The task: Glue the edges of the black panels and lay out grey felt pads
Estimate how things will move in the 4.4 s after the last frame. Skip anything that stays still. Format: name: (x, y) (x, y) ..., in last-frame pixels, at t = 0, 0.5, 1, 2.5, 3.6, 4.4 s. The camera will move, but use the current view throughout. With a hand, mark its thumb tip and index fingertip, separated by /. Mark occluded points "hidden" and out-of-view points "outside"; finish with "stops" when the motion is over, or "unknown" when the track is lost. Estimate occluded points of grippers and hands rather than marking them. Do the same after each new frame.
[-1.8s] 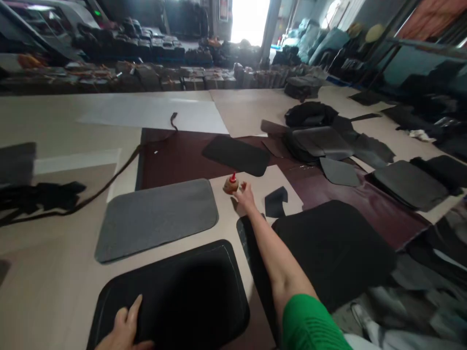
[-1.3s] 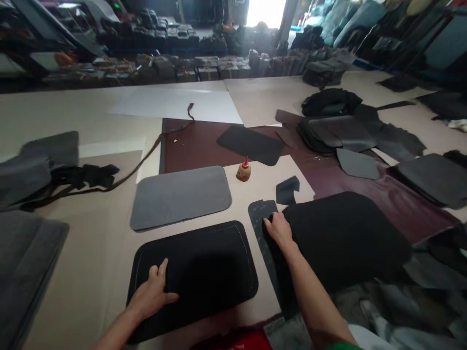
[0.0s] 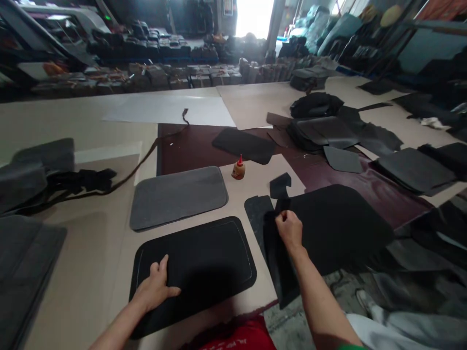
black fabric strip: (281, 253) (251, 290) outside (183, 328) (190, 305) (187, 306)
left hand: (175, 285)/(166, 256) (176, 280)/(167, 262) outside (123, 349)/(133, 334) (135, 327)/(138, 322) (126, 330)/(131, 330)

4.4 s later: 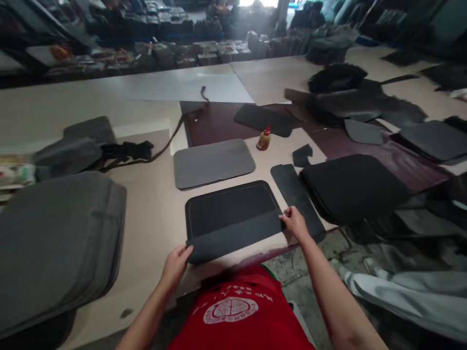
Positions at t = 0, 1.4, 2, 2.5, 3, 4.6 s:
glue bottle with red nozzle: (263, 140) (263, 140) (263, 140) (263, 140) (263, 140) (273, 136)
left hand: (195, 246)/(194, 251) (191, 247)/(190, 251) (187, 248)/(186, 246) (241, 258)/(237, 234) (223, 261)/(221, 239) (200, 258)/(206, 240)
right hand: (280, 216)/(287, 215) (280, 217)/(286, 217) (281, 216)/(286, 216) (249, 235)/(245, 225) (265, 233)/(266, 220) (265, 143)/(272, 140)

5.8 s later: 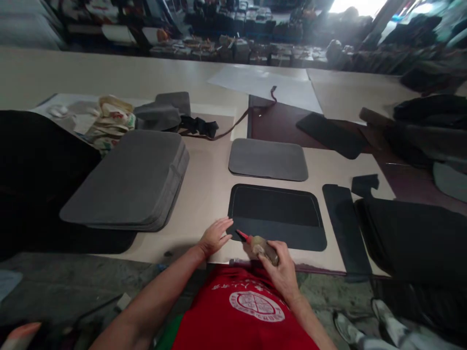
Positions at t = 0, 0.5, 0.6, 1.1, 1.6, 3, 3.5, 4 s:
glue bottle with red nozzle: (260, 248) (250, 248) (250, 248) (250, 247) (250, 246) (334, 261) (355, 266) (365, 230)
right hand: (263, 254)/(266, 245) (254, 254)/(255, 243) (253, 254)/(253, 242) (253, 252)/(253, 242) (253, 251)/(253, 241) (333, 262)/(338, 258) (354, 265)/(364, 265) (375, 237)/(364, 230)

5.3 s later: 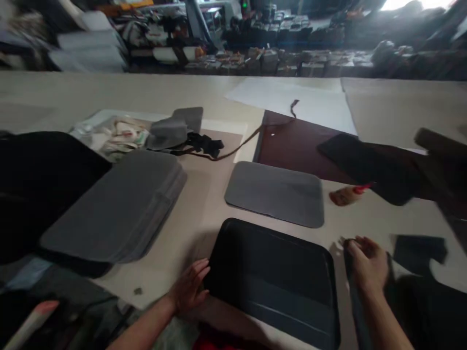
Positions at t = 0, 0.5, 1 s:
left hand: (205, 289)/(212, 270) (199, 279)/(201, 269) (116, 257)/(112, 253)

